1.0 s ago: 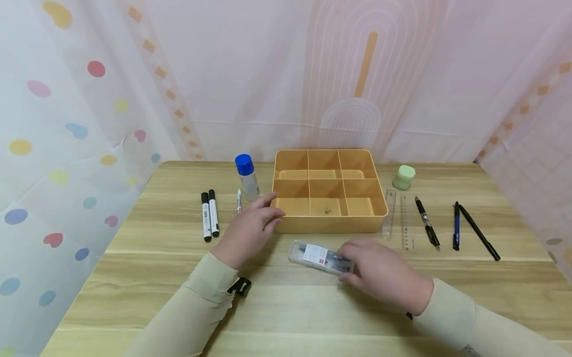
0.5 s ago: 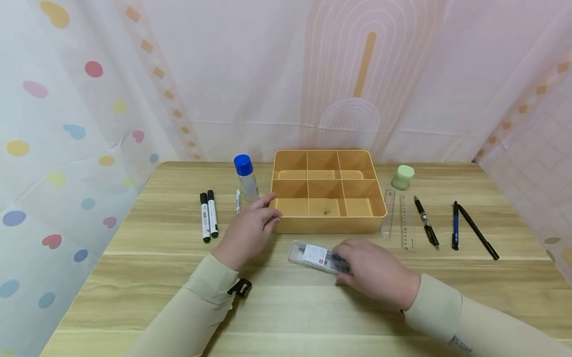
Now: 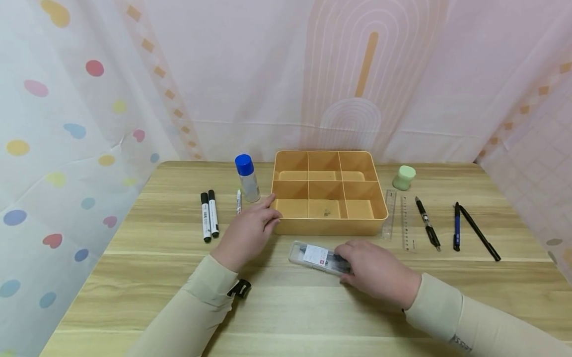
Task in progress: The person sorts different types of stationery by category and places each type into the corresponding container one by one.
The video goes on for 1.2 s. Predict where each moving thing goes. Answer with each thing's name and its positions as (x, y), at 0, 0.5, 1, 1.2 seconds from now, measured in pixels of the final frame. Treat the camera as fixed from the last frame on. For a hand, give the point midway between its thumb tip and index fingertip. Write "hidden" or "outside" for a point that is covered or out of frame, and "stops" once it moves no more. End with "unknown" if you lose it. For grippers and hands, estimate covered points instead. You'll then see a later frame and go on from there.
clear plastic case with white label: (321, 259) (321, 259) (323, 256) (327, 246)
right hand: (325, 265) (325, 264) (329, 259) (337, 249)

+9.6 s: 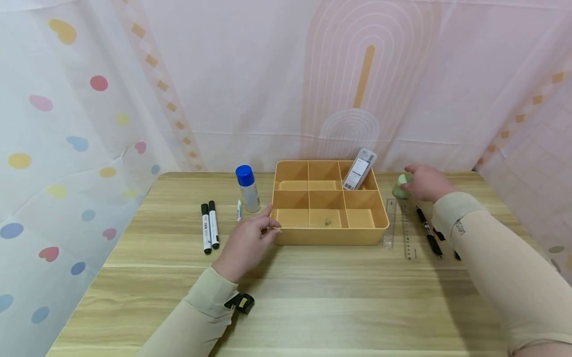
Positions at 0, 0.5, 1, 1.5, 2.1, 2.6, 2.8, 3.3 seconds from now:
small pale green container: (401, 187) (401, 187) (401, 187) (400, 186) (400, 186) (399, 184) (398, 182) (394, 175)
right hand: (389, 177) (388, 179) (388, 179) (388, 180) (388, 180) (387, 176) (385, 175) (377, 168)

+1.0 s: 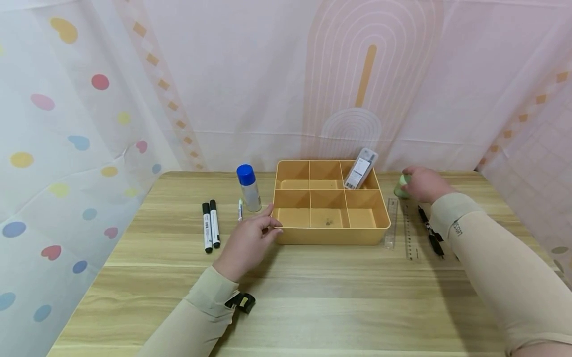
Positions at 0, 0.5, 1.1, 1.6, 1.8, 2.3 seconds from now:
small pale green container: (402, 186) (402, 186) (402, 186) (400, 184) (399, 182) (395, 175)
right hand: (389, 179) (389, 179) (389, 179) (388, 176) (387, 174) (379, 168)

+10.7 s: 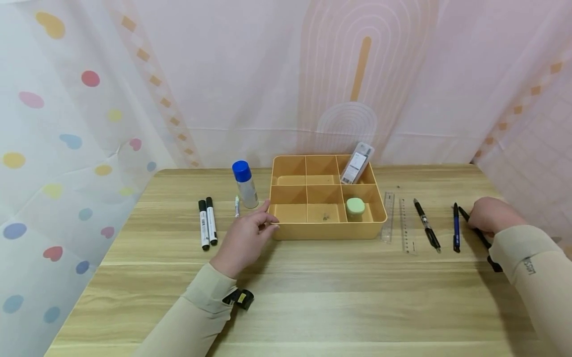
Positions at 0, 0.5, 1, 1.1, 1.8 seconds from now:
slim all-black pen: hidden hidden (463, 210) (458, 207) (404, 177)

